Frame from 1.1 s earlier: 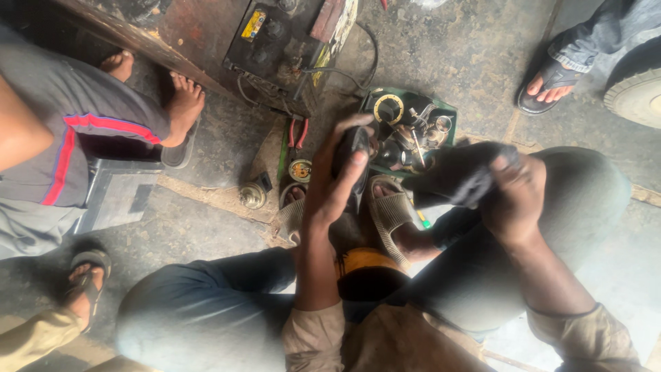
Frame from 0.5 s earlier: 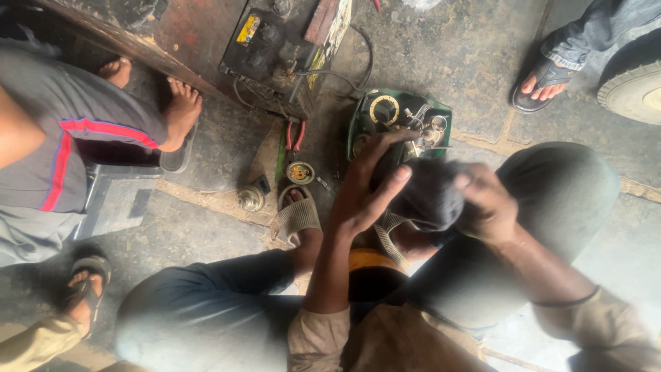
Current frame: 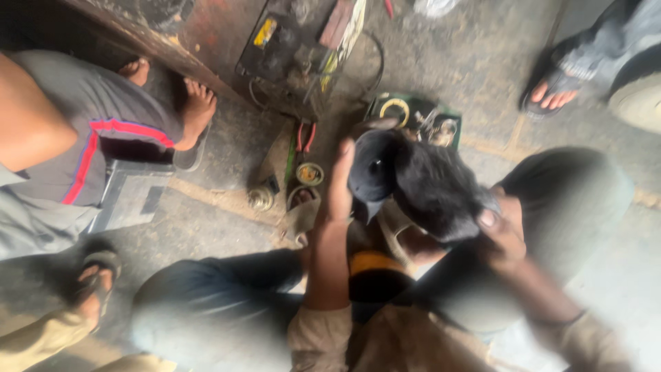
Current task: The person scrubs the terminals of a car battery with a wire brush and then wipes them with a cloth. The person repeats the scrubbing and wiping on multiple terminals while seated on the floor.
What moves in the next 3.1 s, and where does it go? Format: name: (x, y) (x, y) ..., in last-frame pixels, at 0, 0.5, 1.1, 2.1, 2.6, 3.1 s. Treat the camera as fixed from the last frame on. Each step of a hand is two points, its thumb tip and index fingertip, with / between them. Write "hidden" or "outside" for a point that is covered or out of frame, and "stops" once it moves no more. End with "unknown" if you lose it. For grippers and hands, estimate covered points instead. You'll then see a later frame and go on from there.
round black horn housing: (374, 167) (343, 174) (301, 164) (287, 172) (349, 197) (350, 174)
dark gray cloth: (439, 191) (396, 253) (379, 262) (405, 241) (413, 272) (413, 237)
left hand: (345, 143)/(391, 127) (292, 170)/(358, 131) (250, 150)/(297, 111) (249, 167)/(260, 133) (314, 177)/(357, 168) (320, 135)/(348, 131)
right hand: (477, 218)/(454, 215) (423, 227)/(408, 229) (367, 251)/(361, 240) (375, 244)/(370, 223) (367, 254)/(355, 220) (376, 230)/(371, 191)

